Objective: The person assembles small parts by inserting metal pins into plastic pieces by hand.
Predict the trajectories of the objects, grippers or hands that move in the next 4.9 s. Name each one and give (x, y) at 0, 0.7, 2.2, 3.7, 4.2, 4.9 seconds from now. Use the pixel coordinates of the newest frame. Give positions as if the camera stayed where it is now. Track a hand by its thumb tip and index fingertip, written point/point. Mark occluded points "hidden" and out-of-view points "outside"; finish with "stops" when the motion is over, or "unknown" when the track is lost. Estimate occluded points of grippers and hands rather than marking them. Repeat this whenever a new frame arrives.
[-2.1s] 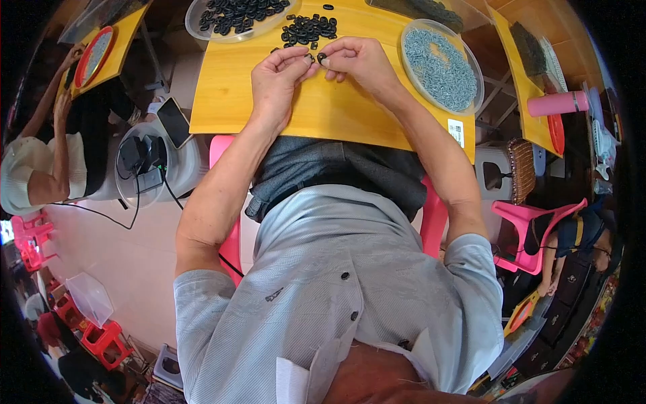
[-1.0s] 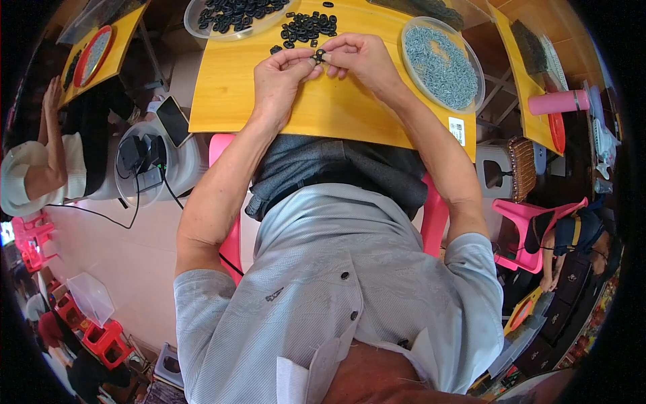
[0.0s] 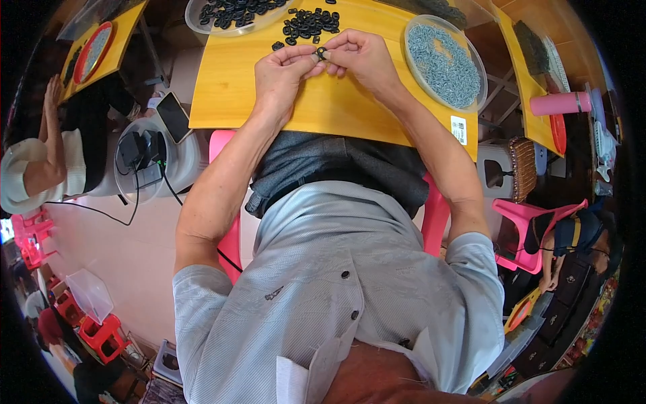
black oval plastic cap: (321, 52) (326, 65) hidden hidden hidden hidden
small black plastic insert: (319, 57) (325, 69) hidden hidden hidden hidden
left hand: (314, 57)/(314, 50) (330, 75)/(326, 56) (343, 98)/(327, 94) (317, 53)/(319, 50) (311, 55)/(313, 49) (318, 62)/(320, 56)
right hand: (327, 52)/(325, 51) (331, 62)/(331, 53) (325, 15)/(324, 12) (325, 53)/(324, 55) (344, 63)/(345, 64) (341, 61)/(339, 61)

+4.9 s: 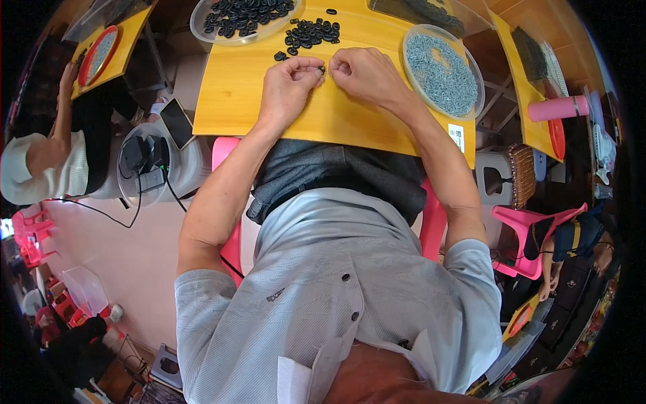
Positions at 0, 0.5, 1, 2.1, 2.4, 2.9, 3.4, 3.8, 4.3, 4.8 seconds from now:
small black plastic insert: (321, 69) (322, 69) (319, 64) (274, 43) (265, 44) (289, 50) (306, 59) (307, 61) stops
black oval plastic cap: (287, 62) (287, 62) (287, 62) (287, 62) (287, 62) (315, 67) (323, 69) (323, 57) (318, 59) (315, 59)
left hand: (319, 71)/(321, 65) (320, 73)/(321, 66) (318, 68)/(318, 62) (278, 47)/(276, 39) (266, 46)/(262, 40) (288, 51)/(285, 44) (304, 64)/(303, 57) stops
right hand: (340, 71)/(339, 71) (341, 68)/(339, 69) (332, 64)/(328, 62) (331, 50)/(330, 48) (304, 47)/(300, 41) (323, 64)/(322, 57) (329, 69)/(331, 64) (329, 59)/(326, 55) (326, 60)/(323, 57) (323, 61)/(319, 56)

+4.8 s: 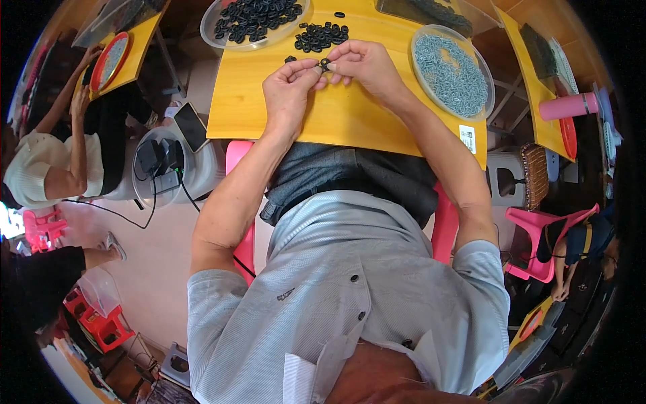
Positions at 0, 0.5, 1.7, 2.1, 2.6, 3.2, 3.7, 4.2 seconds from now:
left hand: (317, 69)/(316, 64) (331, 74)/(327, 63) (349, 82)/(338, 77) (349, 79)/(338, 67) (279, 40)/(288, 34) (235, 49)/(234, 42) (279, 56)/(278, 49) (289, 65)/(286, 61)
right hand: (333, 65)/(328, 60) (334, 66)/(330, 62) (348, 68)/(351, 63) (348, 58)/(349, 55) (351, 63)/(358, 67) (301, 22)/(302, 21) (309, 63)/(310, 56) (302, 55)/(298, 52)

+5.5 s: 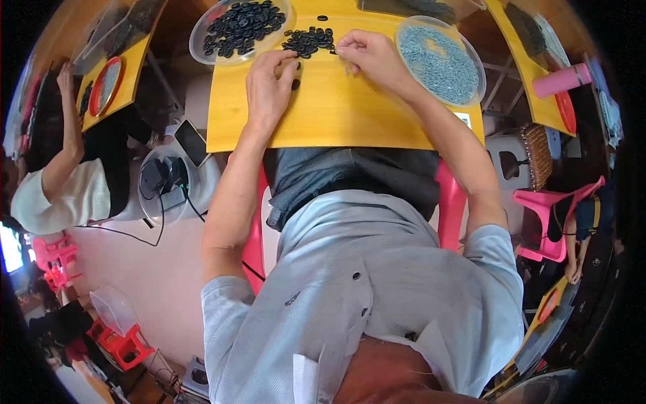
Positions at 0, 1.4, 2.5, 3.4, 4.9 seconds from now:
small black plastic insert: hidden (307, 72) (318, 82) (321, 75) (323, 76)
left hand: (292, 64)/(288, 52) (308, 74)/(312, 66) (329, 84)/(324, 83) (323, 77)/(323, 70) (323, 78)/(322, 73)
right hand: (336, 51)/(337, 51) (350, 70)/(351, 68) (340, 80)/(339, 78) (340, 73)/(340, 68) (334, 74)/(334, 70)

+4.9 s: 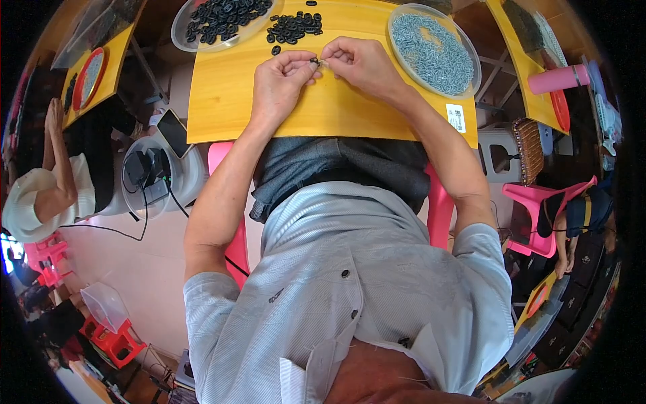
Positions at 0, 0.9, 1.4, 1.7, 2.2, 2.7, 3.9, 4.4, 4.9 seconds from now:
small black plastic insert: (314, 62) (315, 64) (305, 54) (245, 44) (261, 43) (297, 55) (302, 59) stops
black oval plastic cap: hidden hidden hidden (276, 67) (290, 61) (311, 45) (307, 54) stops
left hand: (314, 63)/(314, 58) (314, 65)/(315, 62) (307, 60)/(308, 54) (246, 45)/(242, 40) (261, 45)/(259, 39) (292, 57)/(293, 52) (299, 61)/(299, 56) stops
right hand: (326, 60)/(326, 56) (328, 62)/(328, 65) (328, 58)/(325, 55) (314, 57)/(313, 55) (298, 61)/(292, 56) (320, 44)/(314, 47) (316, 54)/(311, 55) stops

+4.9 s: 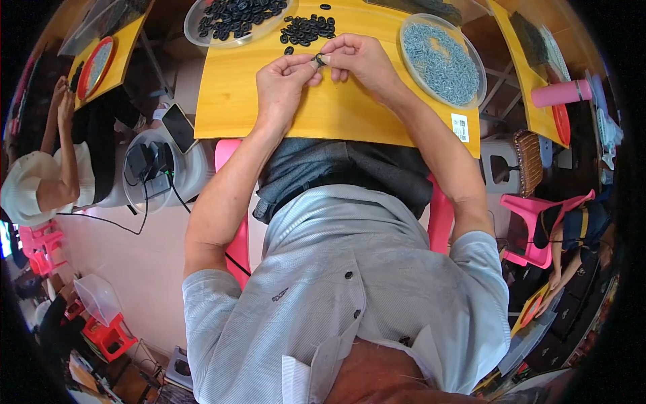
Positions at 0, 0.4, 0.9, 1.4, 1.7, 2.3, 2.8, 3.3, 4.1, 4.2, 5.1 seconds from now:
small black plastic insert: (316, 64) (319, 65) (326, 75) (326, 79) (320, 77) (319, 71) (338, 68) hidden hidden hidden hidden
black oval plastic cap: (320, 60) (321, 62) (327, 72) (326, 76) (320, 75) (319, 69) (338, 67) hidden hidden hidden hidden
left hand: (314, 62)/(313, 58) (316, 64)/(314, 60) (330, 84)/(327, 64) (331, 87)/(323, 70) (326, 83)/(318, 71) (326, 75)/(318, 66) (334, 81)/(320, 73) (338, 93)/(324, 92) (338, 93)/(324, 93) (338, 92)/(324, 92) (328, 71)/(328, 75)
right hand: (327, 57)/(322, 58) (327, 58)/(322, 57) (331, 66)/(334, 62) (331, 75)/(333, 69) (326, 73)/(329, 69) (332, 69)/(329, 64) (341, 64)/(339, 60) (311, 30)/(306, 26) (359, 44)/(360, 45) (361, 44)/(361, 46) (338, 67)/(339, 63)

